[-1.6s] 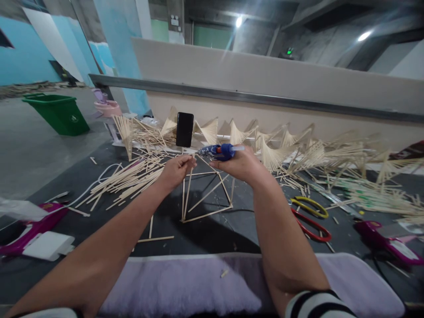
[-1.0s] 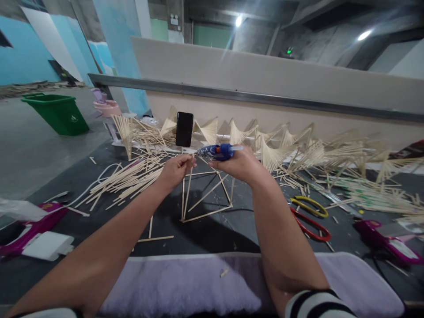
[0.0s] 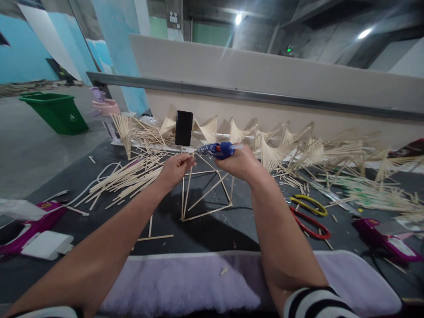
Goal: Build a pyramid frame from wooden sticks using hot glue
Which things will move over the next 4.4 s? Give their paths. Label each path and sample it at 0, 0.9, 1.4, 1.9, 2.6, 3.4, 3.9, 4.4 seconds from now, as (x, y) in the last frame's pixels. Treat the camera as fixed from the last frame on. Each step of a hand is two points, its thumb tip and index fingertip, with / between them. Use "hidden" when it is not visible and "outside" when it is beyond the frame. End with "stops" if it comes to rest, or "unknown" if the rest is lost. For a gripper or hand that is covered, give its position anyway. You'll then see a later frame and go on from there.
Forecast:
blue hot glue gun: (221, 150) (222, 151) (221, 151) (221, 150) (220, 151) (223, 150) (234, 139) (249, 130)
right hand: (219, 160)/(217, 159) (217, 162)/(217, 161) (211, 163)/(214, 159) (210, 162)/(213, 157) (211, 162)/(215, 157) (211, 161)/(217, 156) (222, 149)/(224, 141) (236, 139)/(239, 140)

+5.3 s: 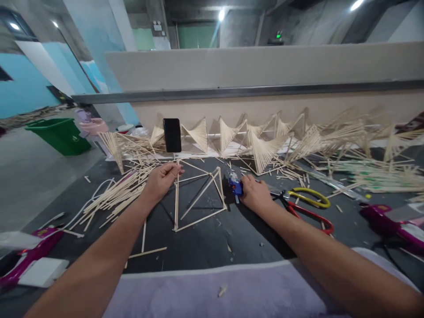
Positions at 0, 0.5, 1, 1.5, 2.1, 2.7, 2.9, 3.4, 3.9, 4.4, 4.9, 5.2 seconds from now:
right hand: (241, 189)/(242, 183) (237, 192)/(242, 183) (242, 198)/(243, 184) (227, 202)/(222, 193) (226, 204)/(220, 196) (227, 207)/(220, 198) stops

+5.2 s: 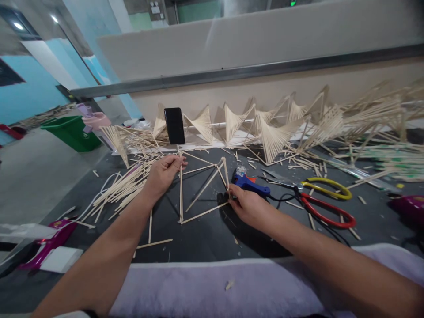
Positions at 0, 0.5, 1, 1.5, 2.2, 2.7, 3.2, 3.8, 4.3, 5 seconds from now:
right hand: (233, 201)/(227, 191) (232, 201)/(227, 190) (244, 191)/(236, 173) (251, 181)/(241, 170) (246, 193)/(240, 179) (239, 197)/(228, 184) (235, 200)/(227, 184) stops

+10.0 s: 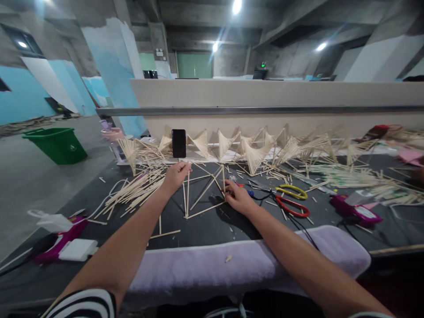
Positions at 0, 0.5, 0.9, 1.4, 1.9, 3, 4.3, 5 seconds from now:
right hand: (228, 196)/(222, 182) (223, 187)/(220, 178) (219, 175)/(218, 175) (220, 176)/(218, 173) (234, 174)/(232, 172) (194, 278)/(183, 285) (193, 157)/(187, 158) (193, 163)/(190, 164)

